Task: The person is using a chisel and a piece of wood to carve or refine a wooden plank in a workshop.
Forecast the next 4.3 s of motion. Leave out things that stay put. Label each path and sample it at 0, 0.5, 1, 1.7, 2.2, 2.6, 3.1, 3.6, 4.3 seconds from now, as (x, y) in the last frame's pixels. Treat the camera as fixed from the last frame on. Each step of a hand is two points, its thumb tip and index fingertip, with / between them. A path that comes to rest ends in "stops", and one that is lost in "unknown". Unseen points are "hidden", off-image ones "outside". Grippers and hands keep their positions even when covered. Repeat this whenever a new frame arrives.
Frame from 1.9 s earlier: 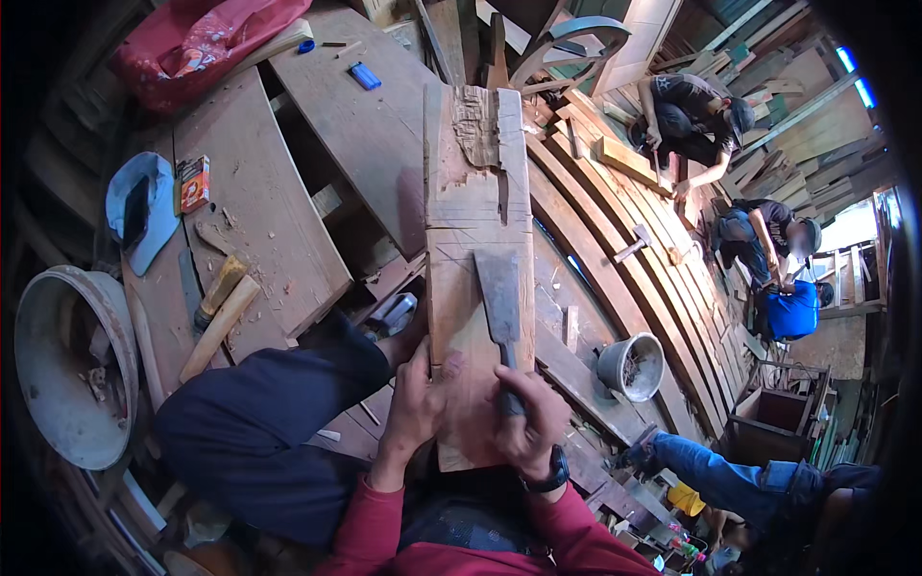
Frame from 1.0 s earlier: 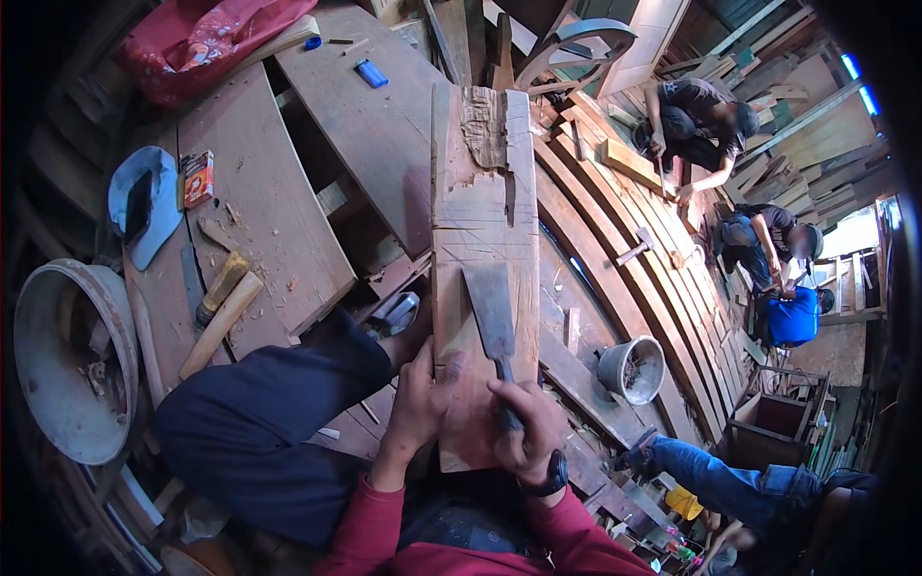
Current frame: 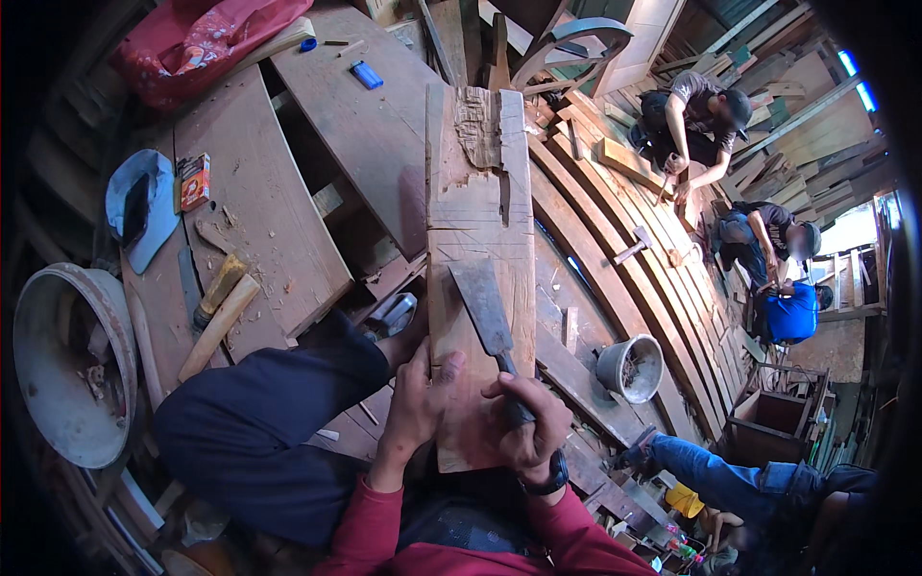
wide chisel with dark handle: (494, 337) (494, 335) (494, 333) (490, 337) (485, 333) (487, 328) (494, 325) (501, 320) (502, 316)
right hand: (505, 403)/(499, 375) (506, 400)/(499, 370) (501, 396)/(495, 360) (484, 407)/(486, 376) (485, 400)/(476, 374) (494, 395)/(483, 367) (496, 392)/(487, 365) (506, 387)/(495, 354) (510, 382)/(501, 346)

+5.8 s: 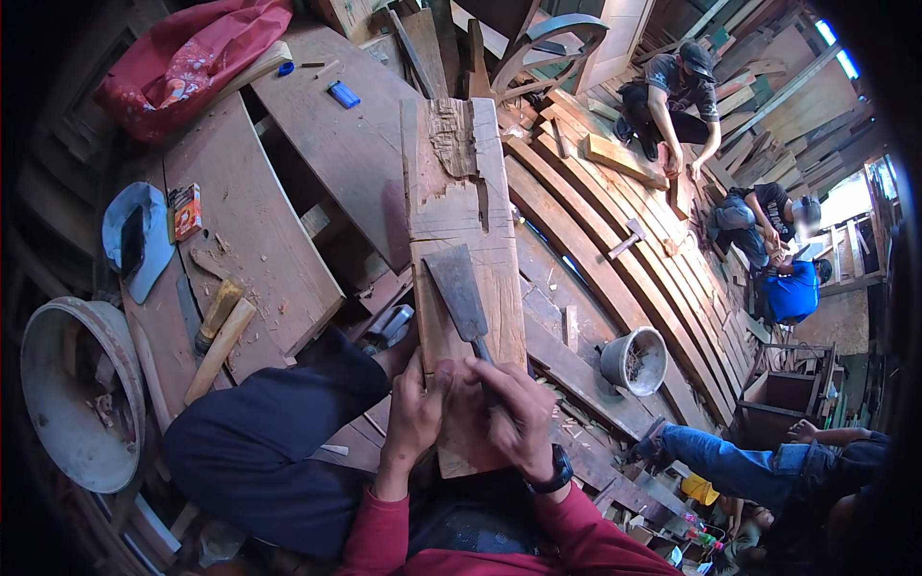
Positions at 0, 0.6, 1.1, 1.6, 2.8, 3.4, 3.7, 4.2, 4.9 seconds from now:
wide chisel with dark handle: (471, 325) (493, 335) (499, 329) (496, 325) (489, 336) (488, 322) (488, 322) (473, 325) (473, 343)
right hand: (495, 387)/(476, 358) (512, 398)/(492, 377) (501, 391)/(490, 362) (503, 388)/(488, 360) (503, 400)/(484, 378) (499, 390)/(487, 357) (507, 381)/(492, 354) (492, 395)/(478, 360) (485, 409)/(472, 385)

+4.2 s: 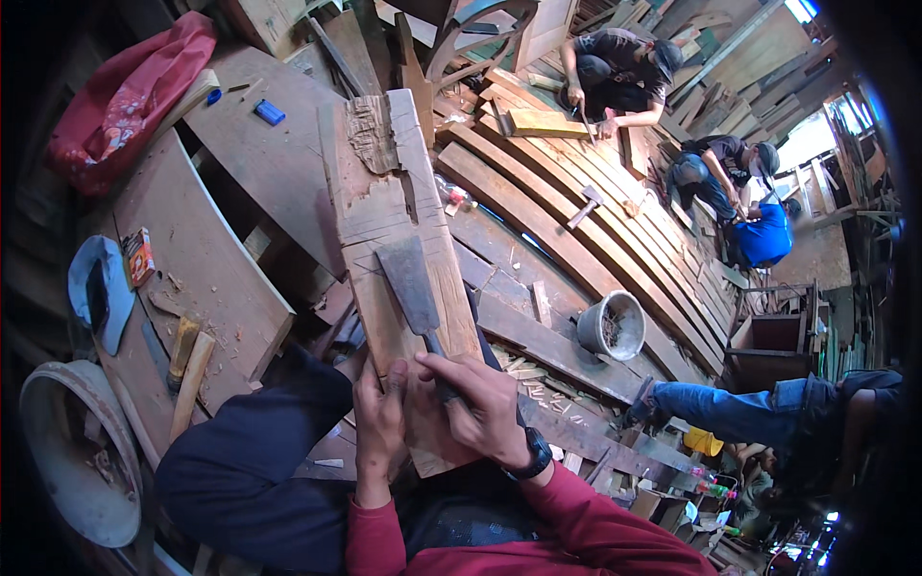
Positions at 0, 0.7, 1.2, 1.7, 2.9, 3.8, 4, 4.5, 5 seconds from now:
wide chisel with dark handle: (422, 320) (425, 338) (428, 340) (437, 342) (417, 340) (431, 336) (433, 333) (441, 333) (441, 326)
right hand: (454, 388)/(431, 355) (449, 403)/(430, 381) (460, 403)/(433, 376) (464, 406)/(443, 386) (465, 410)/(436, 385) (466, 395)/(441, 373) (465, 394)/(441, 369) (467, 391)/(442, 373) (456, 385)/(440, 365)

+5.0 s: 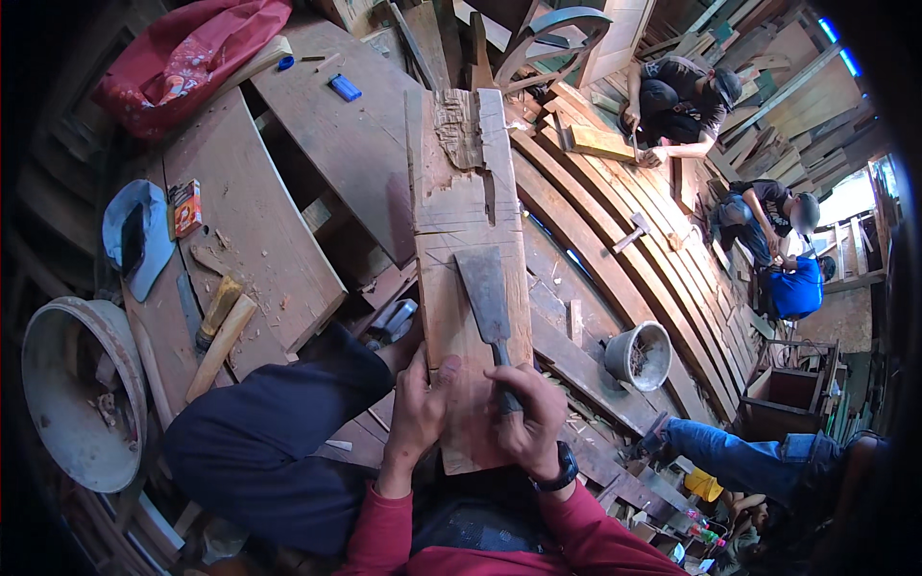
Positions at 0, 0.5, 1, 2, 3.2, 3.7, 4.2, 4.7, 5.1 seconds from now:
weathered wooden plank: (471, 276) (469, 276) (468, 276) (472, 277) (474, 276) (476, 275) (486, 274) (613, 286) (587, 338)
wide chisel with dark handle: (494, 328) (483, 332) (488, 336) (495, 339) (506, 321) (508, 321) (522, 326) (661, 354) (636, 385)
left hand: (454, 357)/(451, 346) (456, 358)/(450, 351) (454, 357)/(448, 345) (455, 356)/(449, 341) (459, 354)/(453, 345) (461, 354)/(454, 345) (468, 353)/(460, 348) (585, 387)/(552, 377) (571, 408)/(547, 402)
right hand: (498, 388)/(488, 366) (494, 397)/(478, 372) (504, 396)/(488, 370) (514, 393)/(495, 372) (511, 383)/(501, 358) (513, 384)/(504, 361) (533, 386)/(520, 361) (658, 417)/(663, 387) (642, 437)/(641, 411)

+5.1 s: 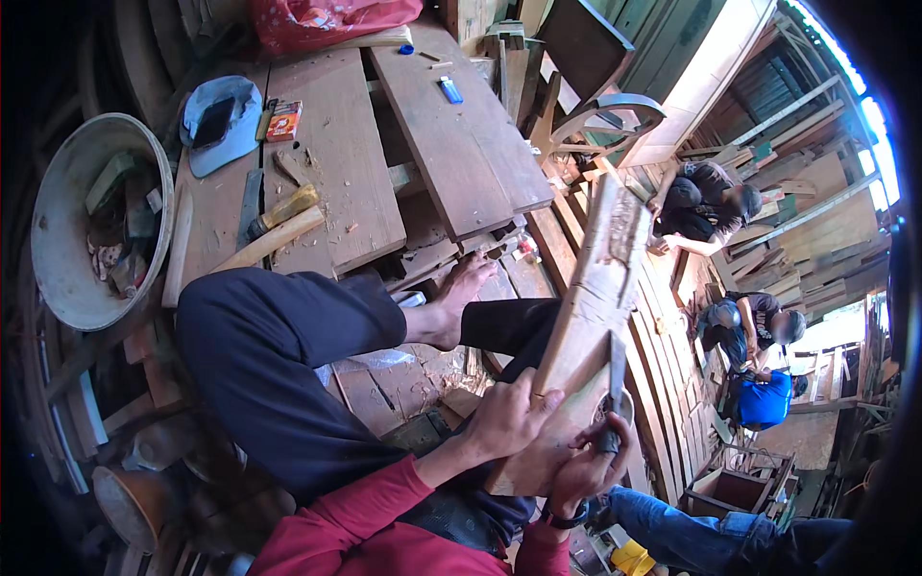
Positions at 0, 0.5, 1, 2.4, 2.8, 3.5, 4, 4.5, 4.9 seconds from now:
weathered wooden plank: (586, 338) (526, 360) (498, 355) (480, 349) (480, 351) (485, 352) (474, 363) (484, 363) (486, 362)
wide chisel with dark handle: (615, 392) (560, 399) (527, 400) (505, 381) (501, 376) (501, 382) (500, 380) (507, 379) (510, 379)
left hand: (562, 392)/(538, 390) (507, 387)/(494, 389) (478, 383)/(470, 384) (460, 376)/(461, 380) (460, 377)/(461, 384) (465, 378)/(466, 380) (450, 399)/(457, 400) (458, 394)/(467, 399) (455, 379)/(469, 384)
right hand: (612, 440)/(616, 415) (566, 429)/(557, 407) (528, 428)/(524, 407) (500, 427)/(500, 399) (498, 427)/(495, 398) (491, 411)/(512, 371) (497, 406)/(509, 371) (501, 399)/(514, 368) (503, 397)/(514, 368)

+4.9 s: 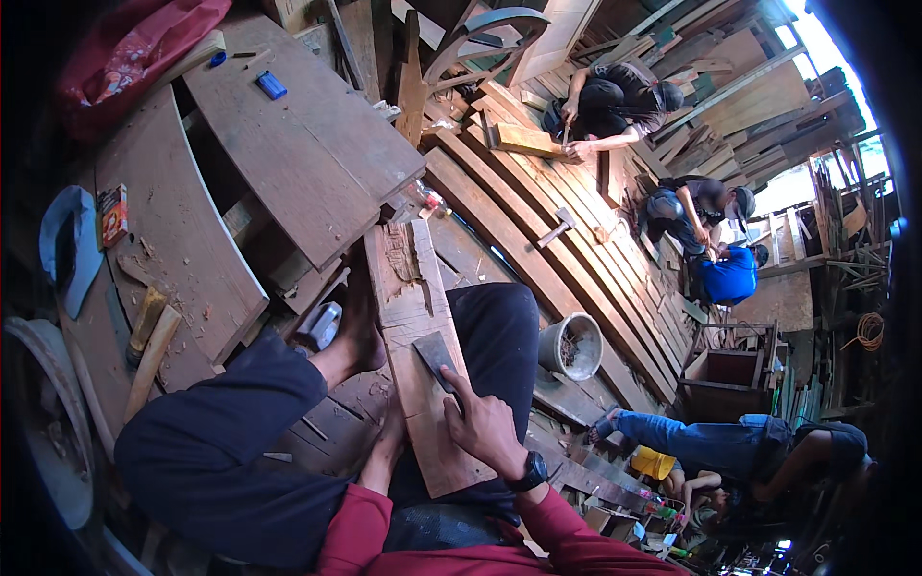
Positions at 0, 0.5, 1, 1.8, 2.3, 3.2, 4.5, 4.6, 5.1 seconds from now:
wide chisel with dark handle: (448, 380) (452, 399) (456, 408) (450, 398) (447, 410) (447, 419) (440, 394) stops
left hand: (398, 385)/(415, 382) (394, 377)/(412, 376) (391, 381)/(413, 375) (384, 371)/(407, 357) (391, 375)/(406, 360) (392, 368)/(410, 359) (392, 370)/(418, 363) stops
right hand: (449, 402)/(449, 367) (454, 424)/(456, 387) (458, 427)/(457, 391) (450, 414)/(447, 378) (449, 423)/(442, 392) (449, 434)/(445, 398) (439, 412)/(437, 379) (434, 421)/(429, 391) (437, 429)/(434, 412)

